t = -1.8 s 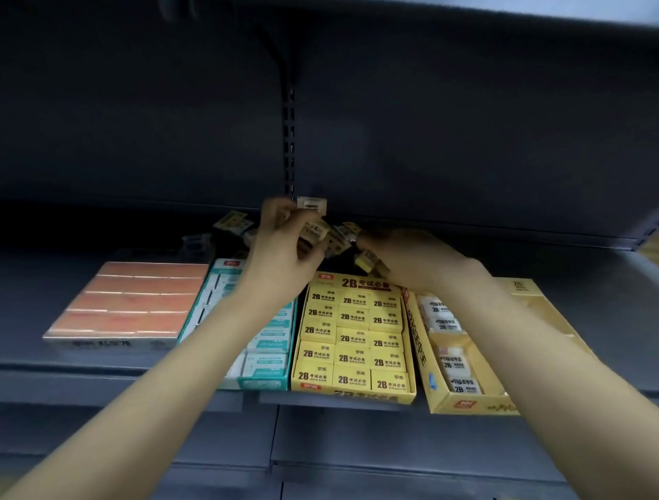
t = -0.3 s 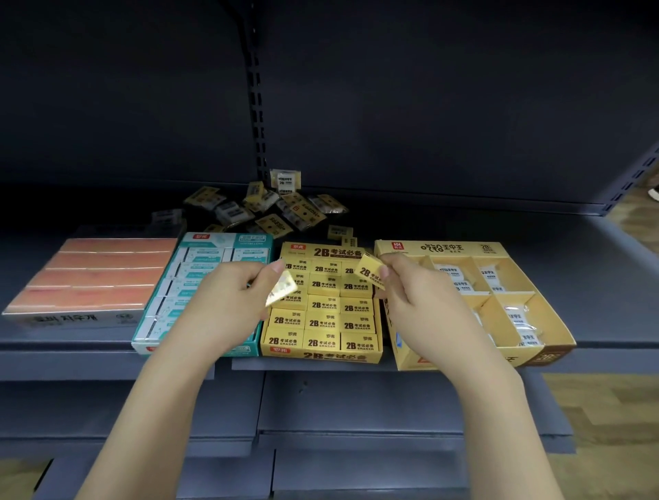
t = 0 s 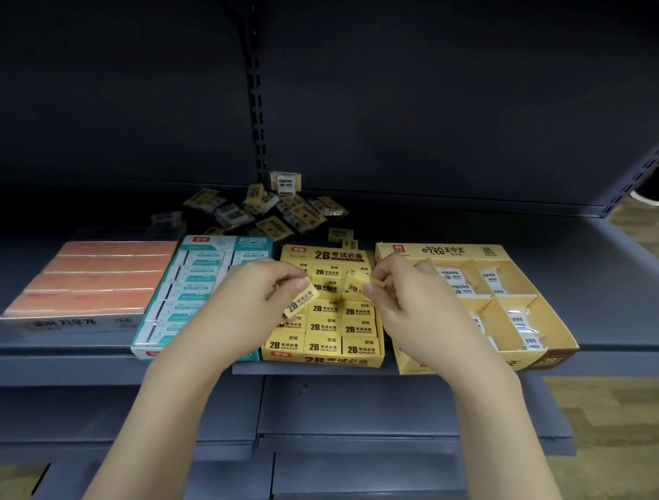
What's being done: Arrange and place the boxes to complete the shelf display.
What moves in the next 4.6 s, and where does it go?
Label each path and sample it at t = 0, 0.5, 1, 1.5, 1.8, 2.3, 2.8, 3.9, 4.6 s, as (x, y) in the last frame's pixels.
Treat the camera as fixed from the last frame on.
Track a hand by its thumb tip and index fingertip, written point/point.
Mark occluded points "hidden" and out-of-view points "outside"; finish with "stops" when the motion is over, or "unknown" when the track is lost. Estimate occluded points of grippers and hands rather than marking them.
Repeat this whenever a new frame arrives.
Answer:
yellow 2B eraser: (300, 301) (331, 303) (326, 303) stops
yellow 2B eraser: (359, 282) (360, 303) stops
yellow 2B eraser: hidden hidden hidden hidden hidden hidden (337, 218) (281, 253) (278, 306)
yellow 2B eraser: hidden hidden hidden hidden hidden (348, 239) (356, 236) (350, 262) (332, 306)
left hand: (306, 273)/(315, 271) (338, 281)/(346, 278) (344, 296)/(343, 279) (343, 302)/(345, 277) (311, 251)/(319, 244) (283, 209)/(292, 188) (325, 221)/(339, 201) (283, 249)/(297, 235) (291, 314)/(304, 285)
right hand: (363, 275)/(369, 275) (362, 274)/(364, 274) (367, 281)/(348, 282) (345, 285)/(344, 279) (362, 238)/(350, 232) (368, 228)/(328, 231) (353, 238)/(348, 237) (351, 268)/(343, 243) (330, 313)/(328, 285)

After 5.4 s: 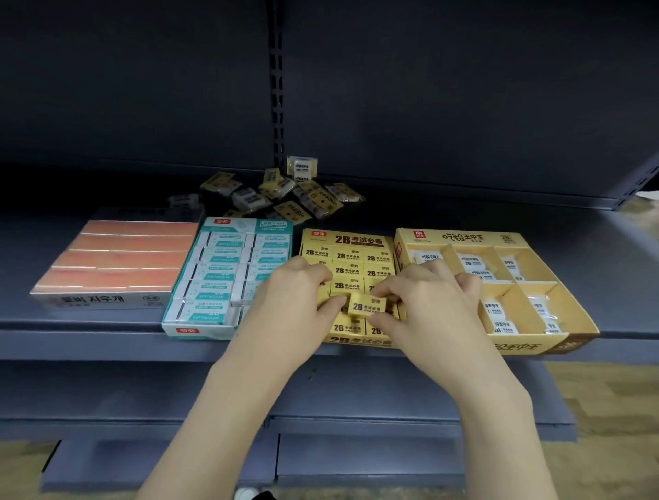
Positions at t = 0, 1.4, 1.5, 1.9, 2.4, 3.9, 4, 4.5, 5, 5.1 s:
yellow 2B eraser: (367, 305) (346, 300) stops
yellow 2B eraser: hidden hidden hidden hidden hidden (200, 173) (214, 168) (295, 218) (314, 252) (312, 253)
yellow 2B eraser: hidden hidden hidden hidden hidden (241, 201) (251, 196) (358, 236) (385, 269) (384, 280)
left hand: (348, 284)/(335, 267) (326, 295)/(328, 281) (332, 298)/(328, 281) (307, 220)/(311, 216) (267, 196)/(291, 169) (203, 175)/(204, 151) (217, 171)/(217, 147) (294, 201)/(321, 184) (307, 247)/(324, 230) (308, 249)/(326, 227)
right hand: (359, 301)/(360, 276) (342, 298)/(345, 279) (339, 300)/(344, 280) (338, 248)/(329, 234) (334, 230)/(306, 215) (244, 199)/(238, 189) (257, 196)/(252, 187) (352, 242)/(357, 235) (381, 263)/(371, 233) (376, 278)/(372, 260)

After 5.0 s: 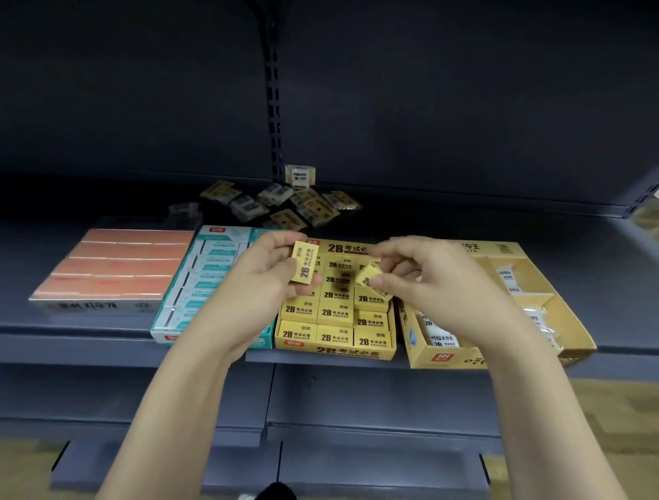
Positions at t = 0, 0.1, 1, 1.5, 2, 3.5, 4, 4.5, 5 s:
yellow 2B eraser: (304, 262) (302, 262) (309, 329) (303, 331) (303, 332) (297, 328) stops
yellow 2B eraser: (374, 279) (373, 290) (368, 311) (366, 314) (368, 314) (372, 317) stops
wrapped white eraser pack: (314, 207) (314, 207) (314, 207) (314, 207) (314, 207) (325, 211) (298, 187) (267, 159) (270, 157)
left hand: (295, 257)/(311, 240) (295, 259)/(312, 237) (314, 307)/(324, 308) (315, 300)/(323, 304) (327, 323)/(329, 293) (328, 223)/(338, 196) (312, 201)/(330, 183) (254, 193)/(289, 176) (276, 157)/(274, 122)
right hand: (367, 274)/(359, 244) (363, 289)/(359, 271) (355, 301)/(350, 284) (359, 305)/(349, 292) (357, 305)/(348, 290) (362, 243)/(350, 225) (354, 210)/(330, 191) (346, 206)/(323, 183) (342, 207)/(333, 185)

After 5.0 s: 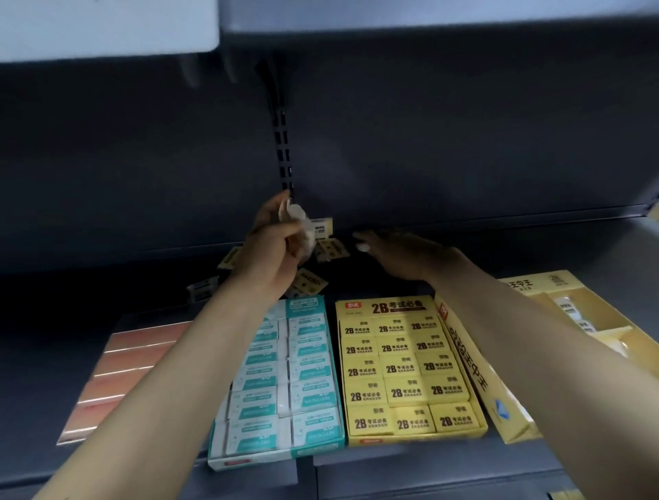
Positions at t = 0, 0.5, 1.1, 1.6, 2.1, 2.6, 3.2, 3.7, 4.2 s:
wrapped white eraser pack: (299, 227) (394, 249) (489, 250) (516, 280) (509, 323) (536, 386) (535, 388) (529, 389) (529, 389)
wrapped white eraser pack: (364, 246) (434, 237) (533, 228) (540, 249) (553, 291) (562, 332) (579, 378) stops
left hand: (302, 224)/(295, 189) (406, 231)/(398, 219) (500, 238)/(477, 228) (511, 252)/(477, 249) (511, 293)/(476, 286) (517, 336)/(507, 380) (511, 352)/(512, 362) (454, 308)/(458, 304) (337, 251)/(345, 230)
right hand: (368, 256)/(354, 233) (448, 245)/(422, 234) (546, 232)/(535, 192) (547, 252)/(564, 251) (565, 280)/(560, 278) (561, 311)/(556, 317) (578, 373)/(562, 350) (560, 314)/(560, 306) (446, 288)/(414, 275)

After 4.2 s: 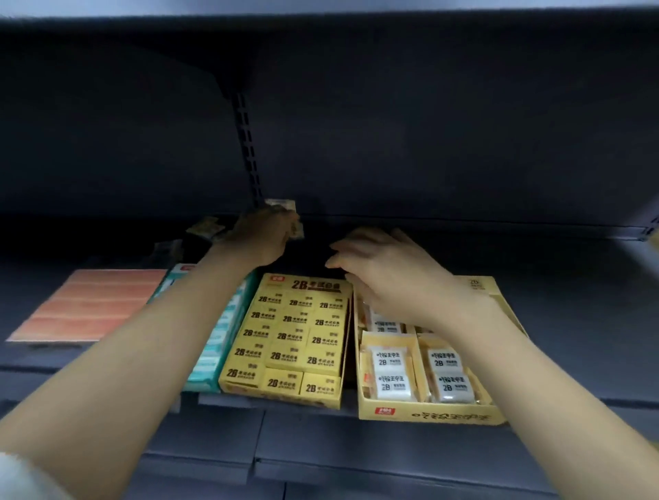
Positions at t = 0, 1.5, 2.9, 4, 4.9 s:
wrapped white eraser pack: (282, 211) (207, 213) (370, 233) (438, 308) (508, 374)
wrapped white eraser pack: hidden (253, 229) (445, 236) (485, 322) (482, 320)
left hand: (283, 230)/(299, 212) (214, 227)/(200, 207) (369, 248)/(364, 201) (445, 302)/(428, 285) (501, 359)/(470, 325)
right hand: (347, 272)/(323, 256) (277, 222)/(267, 221) (449, 232)/(437, 215) (476, 317)/(487, 293) (501, 293)/(495, 283)

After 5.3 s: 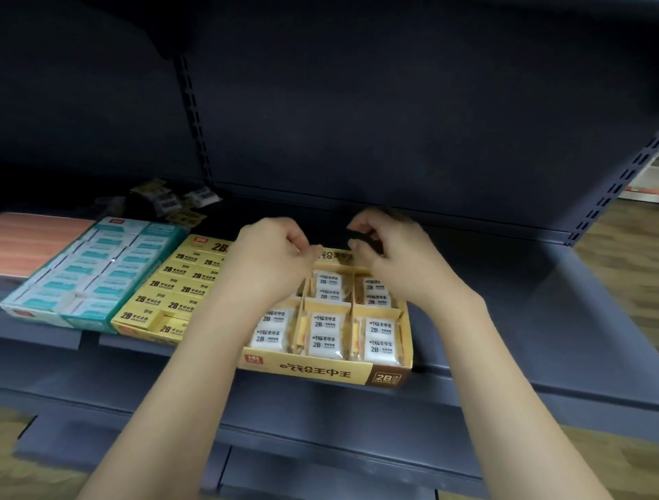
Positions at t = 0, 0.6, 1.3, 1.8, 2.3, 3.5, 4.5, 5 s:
wrapped white eraser pack: (167, 203) (167, 203) (167, 203) (167, 203) (170, 208) (255, 194) (288, 252) (284, 271)
wrapped white eraser pack: (203, 197) (203, 197) (197, 195) (222, 192) (240, 201) (318, 207) (341, 247) (338, 253)
left hand: (323, 243)/(313, 252) (90, 204)/(82, 193) (111, 196)/(108, 177) (151, 192)/(179, 178) (169, 196)/(186, 193) (258, 202)/(264, 190) (294, 247)/(295, 224) (285, 262)/(280, 246)
right hand: (351, 238)/(347, 223) (222, 215)/(195, 189) (195, 202)/(188, 192) (235, 192)/(212, 180) (231, 203)/(242, 185) (316, 212)/(311, 181) (345, 244)/(340, 221) (342, 250)/(338, 226)

